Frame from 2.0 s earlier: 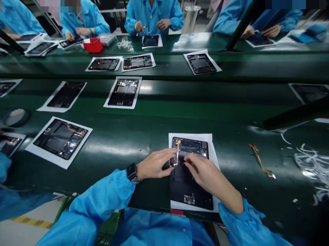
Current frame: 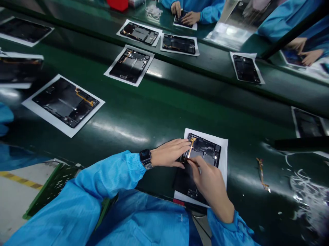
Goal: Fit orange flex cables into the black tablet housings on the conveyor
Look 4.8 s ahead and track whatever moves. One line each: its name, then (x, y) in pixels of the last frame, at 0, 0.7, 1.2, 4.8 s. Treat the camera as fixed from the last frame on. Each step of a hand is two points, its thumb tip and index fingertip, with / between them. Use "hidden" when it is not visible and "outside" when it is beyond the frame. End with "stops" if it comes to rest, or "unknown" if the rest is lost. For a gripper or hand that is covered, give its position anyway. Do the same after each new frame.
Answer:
black tablet housing on white sheet: (198, 169) (198, 167) (184, 165) (158, 80)
orange flex cable: (190, 150) (193, 148) (196, 156) (195, 63)
orange flex cable: (262, 175) (262, 175) hidden (231, 177)
left hand: (185, 168)/(193, 148) (184, 170)/(193, 150) (203, 137)/(201, 138) unknown
right hand: (190, 161)/(189, 162) (190, 159)/(188, 158) (275, 155)/(266, 161) (245, 179)/(242, 178)

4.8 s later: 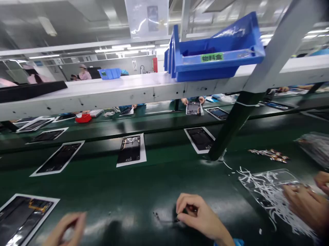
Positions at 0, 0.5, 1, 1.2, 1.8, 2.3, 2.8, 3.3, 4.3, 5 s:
black tablet housing on white sheet: (199, 139) (200, 137) (195, 139) (182, 150) (164, 225) (166, 223) stops
orange flex cable: (167, 220) (178, 221) (188, 222) (193, 222) (159, 241) (148, 203) (149, 198) stops
right hand: (178, 214)/(181, 215) (244, 205)/(237, 213) (205, 208)/(202, 212) (194, 211)/(194, 211) (160, 217)/(162, 217) (148, 188)/(150, 191) (150, 187)/(149, 187) (150, 192)/(151, 183) (151, 189)/(153, 182) (151, 190)/(154, 181)

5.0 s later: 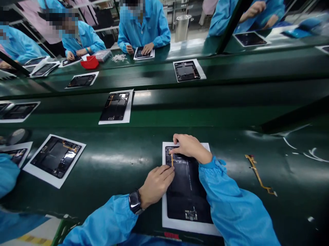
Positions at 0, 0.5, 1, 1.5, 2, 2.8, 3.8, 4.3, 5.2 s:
small brown pry tool: hidden hidden hidden (193, 180) (189, 178) (183, 174) (173, 178) (171, 177) (170, 178)
left hand: (172, 178)/(175, 175) (172, 178)/(175, 174) (175, 181)/(175, 171) (171, 185)/(175, 174) (169, 187)/(175, 177) (169, 187)/(175, 177) (167, 185)/(171, 167) (168, 187)/(171, 167) (169, 187)/(170, 168)
right hand: (171, 152)/(176, 144) (171, 151)/(176, 144) (185, 143)/(182, 144) (191, 178)/(191, 180) (187, 171)/(189, 173) (185, 170)/(186, 171) (177, 179)/(174, 179) (173, 180)/(169, 178) (171, 180)/(167, 179)

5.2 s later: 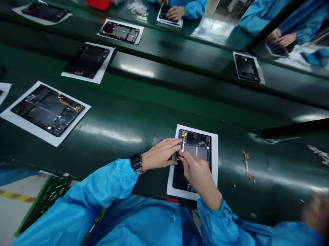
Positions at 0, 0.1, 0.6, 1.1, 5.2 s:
black tablet housing on white sheet: hidden hidden hidden outside (192, 110)
orange flex cable: (183, 144) (183, 145) (181, 144) (148, 64) (148, 64)
small brown pry tool: (181, 156) (183, 157) (181, 157) (216, 153) hidden
left hand: (177, 164)/(184, 148) (177, 164)/(184, 148) (177, 164)/(184, 148) (187, 139)/(190, 131) (190, 20)/(192, 10)
right hand: (184, 158)/(178, 157) (187, 158)/(181, 156) (184, 159)/(179, 158) (225, 148)/(218, 148) (237, 154)/(236, 154)

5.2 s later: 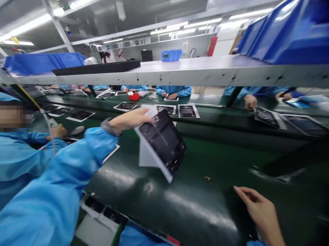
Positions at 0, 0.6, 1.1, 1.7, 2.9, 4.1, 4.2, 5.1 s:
black tablet housing on white sheet: (163, 141) (182, 161) (190, 199) stops
orange flex cable: (212, 180) (237, 186) (243, 192) (184, 174) (180, 175) (180, 176) (180, 176) (180, 179)
left hand: (159, 116)/(160, 114) (181, 168)/(172, 161) unknown
right hand: (234, 188)/(237, 190) (250, 190)/(252, 190) (244, 193)/(245, 190) (187, 166)/(186, 169) (180, 168)/(183, 164) stops

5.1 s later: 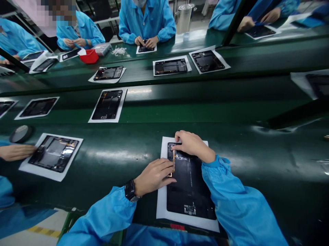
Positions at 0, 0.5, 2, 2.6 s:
small brown pry tool: hidden (190, 145) (171, 174) (171, 173)
left hand: (177, 181)/(176, 170) (173, 181)/(175, 173) (171, 183)/(171, 161) (172, 184)/(171, 161)
right hand: (174, 146)/(177, 142) (190, 144)/(187, 146) (173, 176)/(173, 178) (175, 175)/(175, 178)

